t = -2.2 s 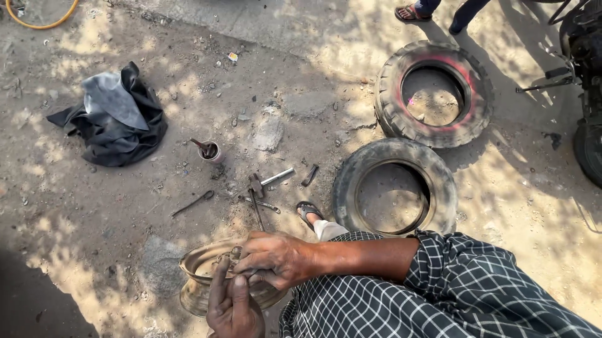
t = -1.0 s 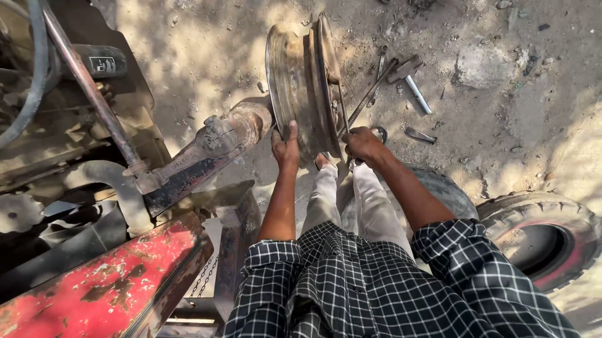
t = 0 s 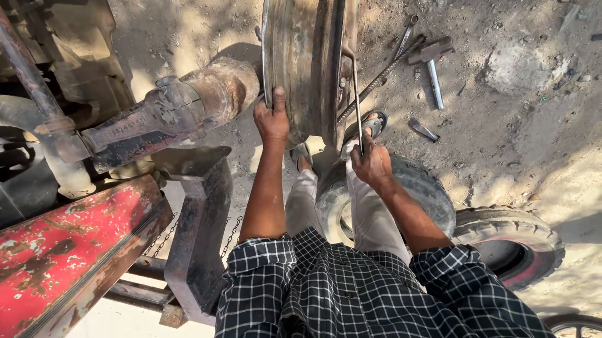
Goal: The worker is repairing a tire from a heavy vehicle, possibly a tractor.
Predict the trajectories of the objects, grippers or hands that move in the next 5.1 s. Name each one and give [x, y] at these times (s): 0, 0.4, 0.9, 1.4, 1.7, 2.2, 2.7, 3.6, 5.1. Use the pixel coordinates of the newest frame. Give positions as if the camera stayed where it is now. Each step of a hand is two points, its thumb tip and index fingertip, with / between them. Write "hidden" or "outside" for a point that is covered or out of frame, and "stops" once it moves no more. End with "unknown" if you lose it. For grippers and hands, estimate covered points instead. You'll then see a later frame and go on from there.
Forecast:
left hand: [282, 89]/[278, 104] [281, 88]/[281, 98] [279, 88]/[280, 111] [278, 91]/[283, 113] [279, 90]/[280, 114] [274, 85]/[275, 99] [274, 86]/[279, 102] [274, 77]/[278, 95] [275, 78]/[276, 94]
right hand: [356, 150]/[361, 140] [355, 141]/[362, 143] [351, 137]/[357, 138] [353, 144]/[358, 143] [355, 141]/[359, 144] [348, 138]/[352, 134] [351, 141]/[356, 143] [354, 125]/[357, 124] [355, 141]/[360, 145]

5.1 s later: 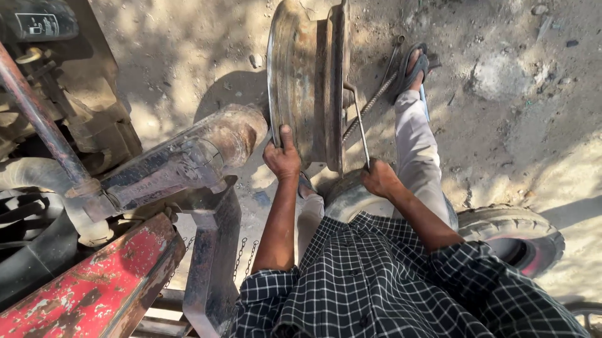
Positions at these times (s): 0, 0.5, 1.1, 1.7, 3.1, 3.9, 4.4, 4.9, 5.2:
bent metal lug wrench: [361, 127] [362, 128] [365, 138] [368, 142] [361, 128] [360, 131] [358, 136] [367, 153] [373, 136]
left hand: [289, 131]/[288, 141] [292, 132]/[292, 146] [297, 136]/[294, 150] [298, 137]/[302, 153] [289, 135]/[291, 150] [290, 135]/[292, 149] [292, 142]/[292, 151] [299, 142]/[295, 152] [296, 141]/[300, 151]
right hand: [365, 179]/[369, 181] [363, 172]/[364, 177] [362, 166]/[366, 164] [365, 158]/[366, 157] [365, 176]/[363, 172] [365, 178]/[366, 181] [366, 176]/[370, 175] [360, 166]/[366, 160] [361, 151]/[361, 142]

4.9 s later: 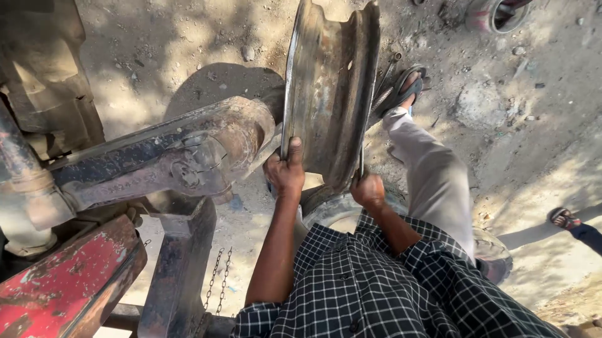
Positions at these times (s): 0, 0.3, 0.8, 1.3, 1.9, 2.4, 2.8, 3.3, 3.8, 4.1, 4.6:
bent metal lug wrench: [362, 160] [370, 143] [382, 117] [365, 136] [360, 137] [359, 139] [358, 148] [362, 124] [366, 135] stops
left hand: [299, 140]/[290, 150] [296, 138]/[295, 150] [295, 137]/[289, 157] [290, 131]/[285, 150] [292, 133]/[288, 145] [293, 139]/[286, 152] [298, 140]/[293, 148] [298, 130]/[292, 136] [295, 130]/[294, 147] [295, 129]/[292, 144] [300, 133]/[295, 146]
right hand: [354, 173]/[360, 167] [351, 156]/[353, 146] [364, 157]/[366, 157] [360, 184]/[359, 185] [357, 183]/[359, 188] [355, 184]/[358, 183] [354, 168]/[357, 162] [357, 147]/[359, 142] [364, 180]/[362, 177] [365, 182]/[367, 182] [361, 176]/[363, 180]

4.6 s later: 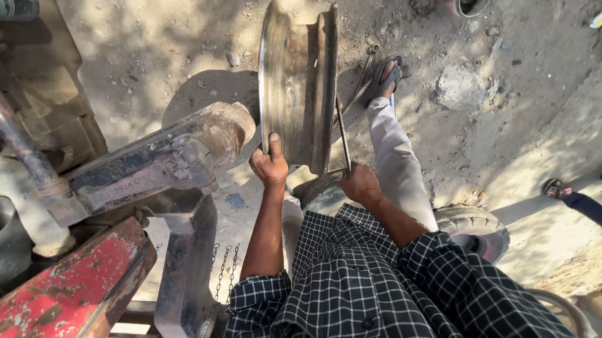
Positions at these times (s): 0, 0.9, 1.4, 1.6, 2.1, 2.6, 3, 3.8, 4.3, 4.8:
bent metal lug wrench: [343, 133] [353, 117] [357, 109] [346, 133] [342, 132] [340, 139] [349, 151] [351, 118] [351, 130] [347, 131]
left hand: [274, 133]/[274, 148] [281, 136]/[281, 140] [273, 136]/[272, 140] [275, 134]/[269, 131] [273, 134]/[271, 140] [275, 138]/[272, 145] [282, 134]/[279, 139] stops
right hand: [344, 171]/[347, 175] [339, 144]/[338, 143] [347, 154]/[351, 150] [348, 173]/[349, 167] [346, 177]/[346, 177] [338, 171]/[342, 170] [341, 158]/[344, 153] [350, 148]/[353, 149] [353, 172]/[354, 165] [350, 172]/[356, 170]

